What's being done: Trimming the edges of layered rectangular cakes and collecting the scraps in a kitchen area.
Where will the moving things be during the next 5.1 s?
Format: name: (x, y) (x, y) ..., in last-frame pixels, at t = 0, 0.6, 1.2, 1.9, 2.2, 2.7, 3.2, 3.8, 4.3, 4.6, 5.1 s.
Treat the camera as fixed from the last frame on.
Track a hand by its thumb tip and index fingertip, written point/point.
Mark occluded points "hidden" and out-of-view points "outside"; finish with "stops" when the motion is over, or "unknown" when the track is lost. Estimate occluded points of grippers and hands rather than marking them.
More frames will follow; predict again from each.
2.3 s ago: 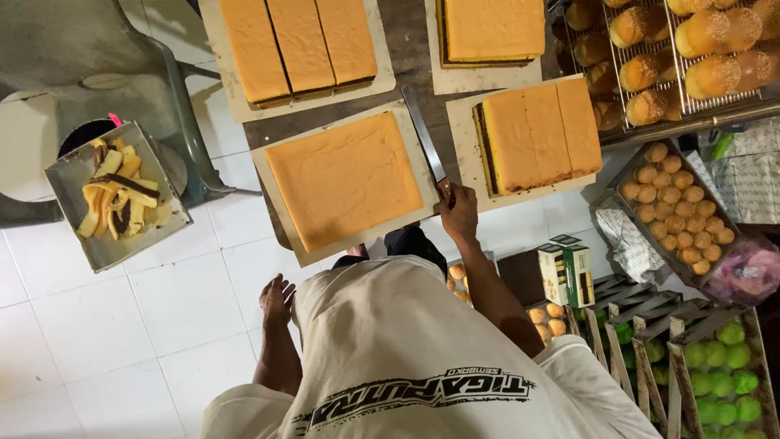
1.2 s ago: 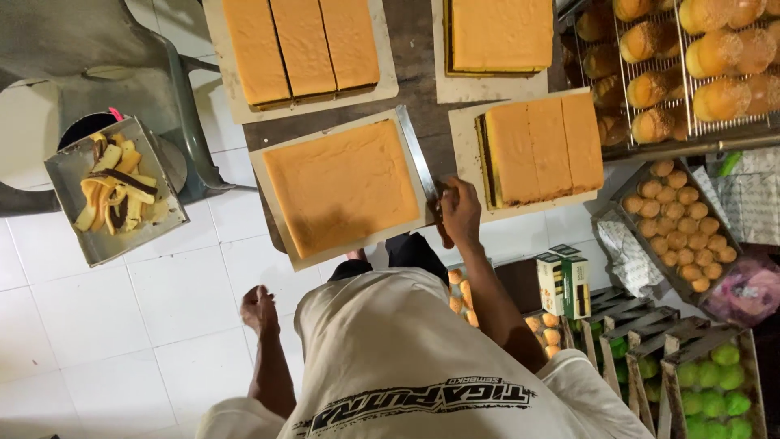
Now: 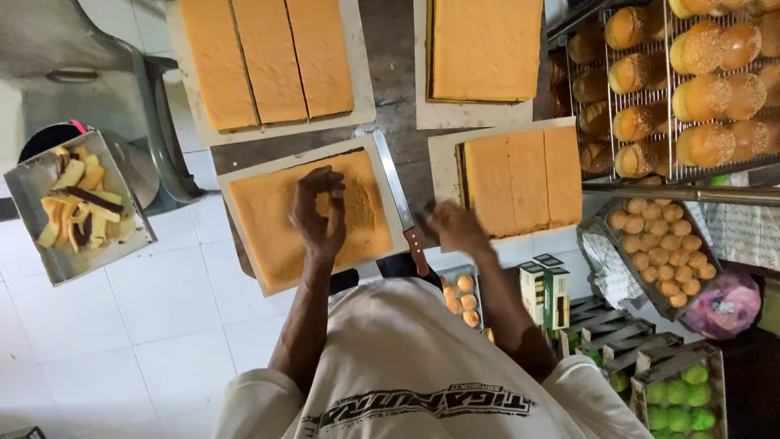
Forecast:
layered cake cut in three on paper: (268, 59) (268, 59) (274, 63) (279, 70) (284, 69) (291, 54) (294, 55) (298, 48) (284, 67) (280, 83) (268, 69)
left hand: (331, 188)/(328, 171) (268, 204)/(265, 187) (176, 101)/(184, 118) (189, 67)/(186, 69) (200, 17)/(197, 14) outside outside outside outside outside outside
right hand: (434, 218)/(435, 215) (412, 250)/(426, 240) (374, 70)/(384, 58) (368, 81)/(372, 84) (359, 120)/(360, 130) (384, 95)/(397, 78) (372, 99)/(387, 81) (377, 96)/(388, 89) (351, 136)/(364, 142) (355, 154)/(367, 148) (355, 126)/(362, 126)

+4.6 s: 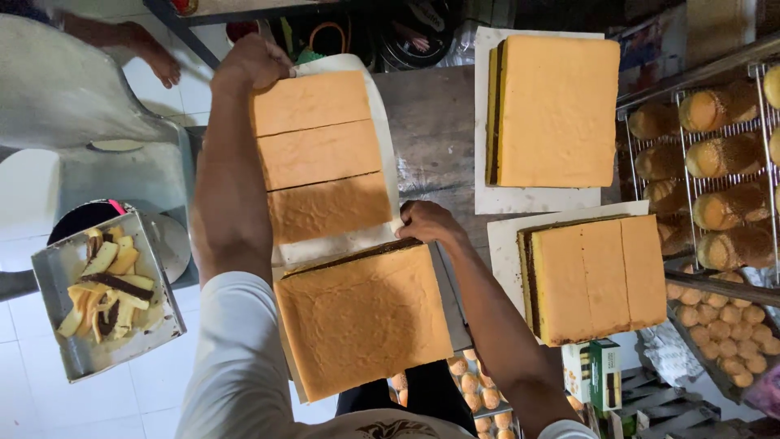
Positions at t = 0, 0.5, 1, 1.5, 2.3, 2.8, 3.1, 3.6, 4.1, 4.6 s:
long knife with wooden handle: (451, 307) (451, 307) (451, 307) (443, 305) (685, 204) (660, 122) (662, 117) (629, 99) (631, 92) (586, 95)
layered cake cut in three on paper: (319, 155) (311, 147) (309, 140) stops
uncut layered cake on paper: (556, 111) (556, 111) (556, 111) (556, 111) (556, 111) (566, 103) (574, 104) (558, 101) (549, 103) (498, 109)
left hand: (291, 70)/(288, 66) (193, 85)/(185, 77) (222, 287)/(221, 278) (228, 311)/(218, 300) (461, 139)/(458, 138) (479, 143)/(476, 152) (490, 137)/(485, 141) (480, 135)/(474, 136) (478, 129)/(470, 127) (427, 144)/(417, 138)
right hand: (397, 234)/(409, 225) (401, 208)/(407, 207) (458, 262)/(467, 253) (452, 327)/(462, 315) (626, 215)/(630, 214) (620, 147)/(615, 147) (618, 148)/(616, 145) (595, 138)/(604, 135) (591, 131)/(605, 127) (552, 130)/(568, 127)

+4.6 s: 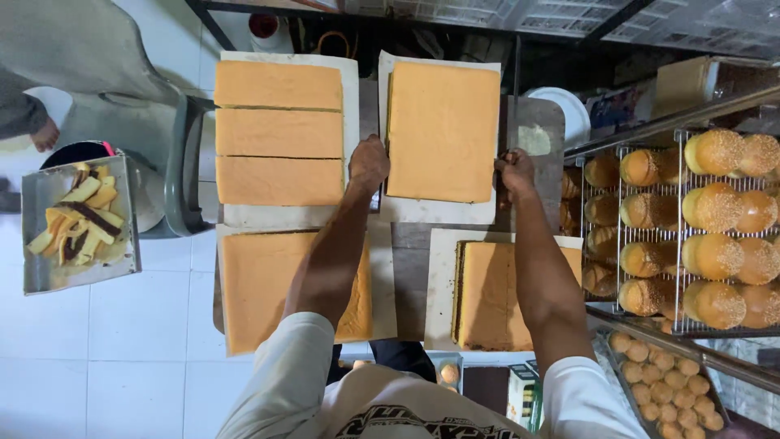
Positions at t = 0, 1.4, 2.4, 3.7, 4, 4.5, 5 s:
long knife with wooden handle: (512, 132) (393, 282) (399, 285) (357, 320) (353, 324) (351, 330) (351, 322)
uncut layered cake on paper: (442, 132) (412, 184) stops
uncut layered cake on paper: (290, 288) (287, 278) (274, 284) stops
left hand: (379, 152)/(373, 145) (232, 320)/(238, 320) (216, 322)/(213, 316) (348, 259)/(346, 230) stops
right hand: (494, 162)/(507, 161) (371, 321)/(384, 322) (376, 327)/(387, 324) (350, 379)/(365, 355) (347, 379)/(363, 356) (344, 380)/(359, 358) (344, 374)/(360, 349)

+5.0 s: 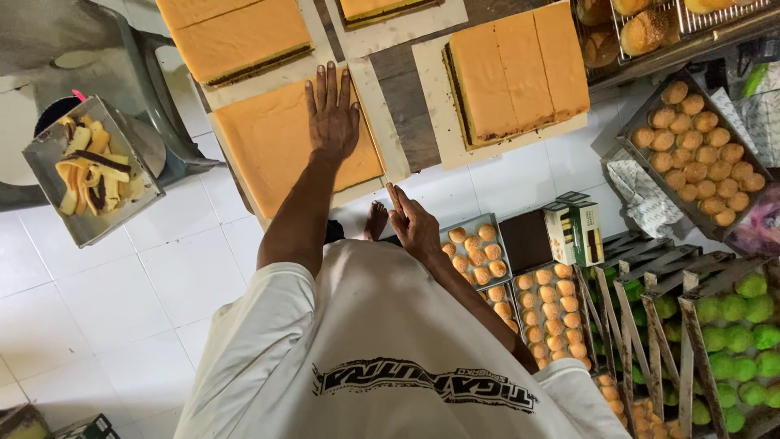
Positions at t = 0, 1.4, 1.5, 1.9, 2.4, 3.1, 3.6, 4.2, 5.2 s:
long knife with wooden handle: (379, 159) (382, 159) (381, 159) (381, 158) (381, 161) (381, 160) (377, 153) (378, 154) (371, 142)
right hand: (391, 211)/(398, 183) (392, 211)/(399, 183) (392, 212)/(399, 183) (393, 211)/(397, 182) (393, 211)/(399, 184) (393, 210)/(400, 184) (391, 200)/(397, 172) (389, 202)/(395, 174) (380, 182)/(384, 153)

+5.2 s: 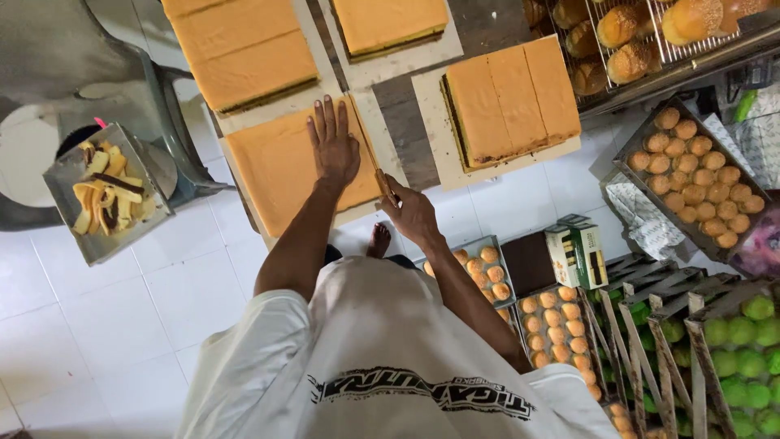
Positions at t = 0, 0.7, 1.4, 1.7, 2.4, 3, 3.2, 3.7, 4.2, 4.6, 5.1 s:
long knife with wooden handle: (373, 161) (377, 160) (380, 177) (377, 172) (385, 189) (380, 173) stops
left hand: (352, 138)/(339, 101) (387, 209)/(362, 147) (387, 192)/(361, 142) (387, 195)/(360, 142) (383, 193)/(361, 140) stops
right hand: (381, 198)/(386, 171) (386, 200)/(389, 175) (396, 229)/(398, 201) (391, 221)/(394, 193) (399, 240)/(403, 214) (391, 219)/(395, 193) (392, 220)/(397, 194) (390, 215)/(394, 188) (390, 212)/(391, 184) (391, 219)/(394, 191) (393, 223)/(395, 197)

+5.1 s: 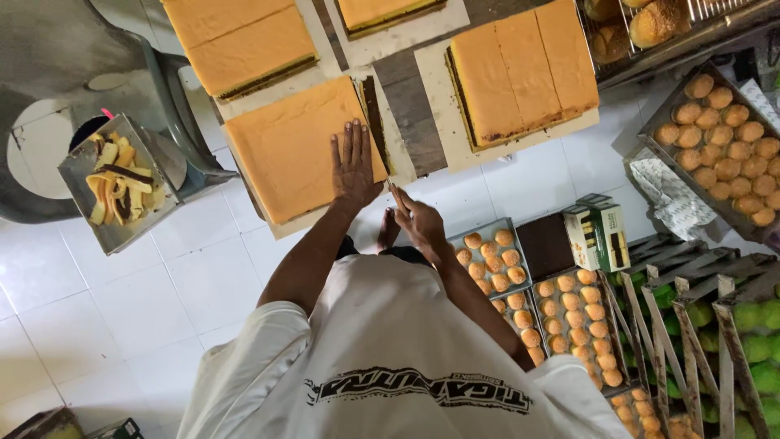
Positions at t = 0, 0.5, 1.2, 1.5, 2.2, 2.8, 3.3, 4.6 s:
right hand: (396, 215)/(398, 188) (401, 225)/(403, 199) (409, 217)/(411, 191) (407, 213)/(410, 184) (400, 200)/(401, 173) (403, 200)/(401, 169) (402, 204)/(401, 172) (408, 213)/(411, 187)

